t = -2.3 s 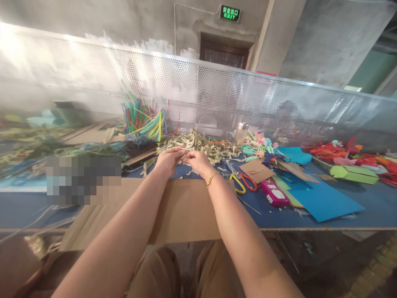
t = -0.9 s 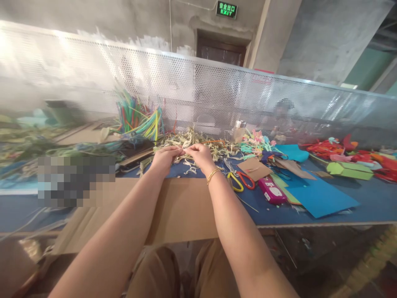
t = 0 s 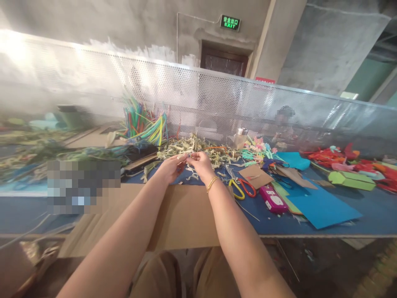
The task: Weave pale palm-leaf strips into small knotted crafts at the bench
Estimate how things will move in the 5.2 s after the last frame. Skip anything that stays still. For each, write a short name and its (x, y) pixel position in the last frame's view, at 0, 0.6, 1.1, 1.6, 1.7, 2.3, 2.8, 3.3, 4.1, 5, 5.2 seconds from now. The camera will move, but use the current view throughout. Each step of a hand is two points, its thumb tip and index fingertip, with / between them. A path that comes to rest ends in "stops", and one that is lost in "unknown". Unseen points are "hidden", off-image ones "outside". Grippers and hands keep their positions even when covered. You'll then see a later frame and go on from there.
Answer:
thin pale palm-leaf strip: (187, 155) (189, 152) (188, 154) (188, 154) (187, 155) (187, 153) (177, 153) (188, 151) (192, 153) (192, 155) (187, 155)
left hand: (189, 155)/(186, 156) (186, 154)/(184, 154) (190, 156)/(189, 156) (189, 155)/(187, 157) (189, 154)/(186, 157) (188, 153)/(187, 154) (184, 152)/(183, 152) (188, 153)/(188, 153) (191, 155)/(192, 157) (195, 159)/(193, 161) (192, 158)/(189, 160)
right hand: (187, 159)/(192, 156) (192, 154)/(193, 150) (190, 154)/(191, 156) (188, 154)/(189, 156) (188, 154)/(190, 155) (188, 154)/(190, 154) (182, 153)/(181, 158) (190, 152)/(192, 149) (195, 150)/(195, 152) (194, 152)/(199, 148) (189, 153)/(191, 153)

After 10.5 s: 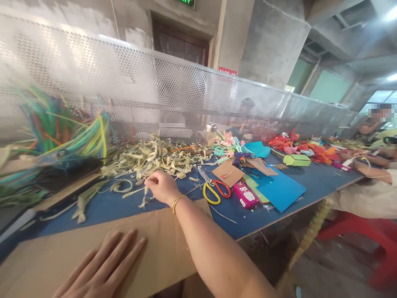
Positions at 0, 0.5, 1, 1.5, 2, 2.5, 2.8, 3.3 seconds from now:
thin pale palm-leaf strip: (145, 191) (134, 199) (139, 191) (147, 183) (144, 186) (140, 183) stops
right hand: (146, 184)/(146, 185) (133, 191)/(136, 192) (145, 179)/(146, 182) (147, 177)/(147, 180) (145, 178)/(146, 184) (141, 181)/(143, 185) stops

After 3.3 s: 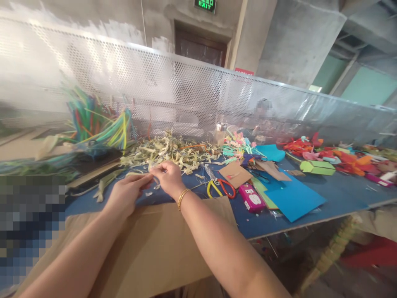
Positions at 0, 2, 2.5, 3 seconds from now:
left hand: (156, 177)/(152, 178) (127, 174)/(128, 167) (167, 187)/(169, 186) (175, 205)/(175, 210)
right hand: (150, 169)/(153, 174) (168, 167)/(168, 168) (169, 169)/(167, 166) (178, 161)/(175, 159)

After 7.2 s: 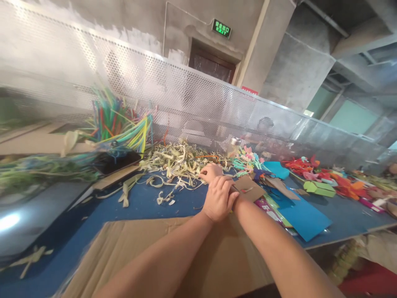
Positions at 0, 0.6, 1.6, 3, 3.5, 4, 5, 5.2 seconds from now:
wide pale palm-leaf piece: (203, 175) (213, 169) (223, 174) (221, 170) (218, 173) (221, 173) (222, 179) (217, 173)
left hand: (237, 194)/(237, 186) (210, 173)/(208, 170) (216, 180)/(215, 185) (223, 182)/(221, 183) (221, 180)/(219, 186) (221, 180)/(221, 187) (222, 183)/(221, 193) (215, 179)/(216, 187)
right hand: (199, 173)/(203, 174) (214, 167)/(216, 164) (230, 164)/(234, 166) (226, 165)/(225, 170) (219, 170)/(219, 171) (224, 165)/(223, 170) (230, 165)/(224, 169) unknown

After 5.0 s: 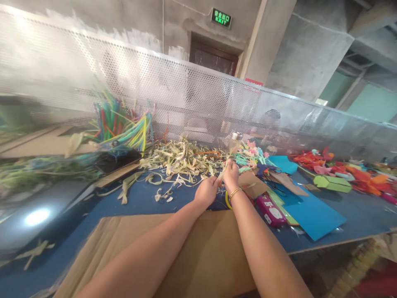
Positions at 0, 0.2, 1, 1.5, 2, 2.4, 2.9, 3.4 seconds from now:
wide pale palm-leaf piece: (221, 175) (215, 169) (214, 175) (205, 169) (207, 166) (204, 162) (210, 162) (210, 167)
scissors with yellow and red handles: (228, 198) (228, 198) (228, 198) (228, 198) (236, 185) (240, 173) (232, 190) (229, 185)
left hand: (221, 179)/(220, 190) (214, 175)/(215, 184) (214, 172)/(212, 176) (207, 172)/(204, 169) (205, 169)/(203, 169) (204, 167)/(200, 169) (208, 168)/(205, 169) (209, 169)/(207, 171)

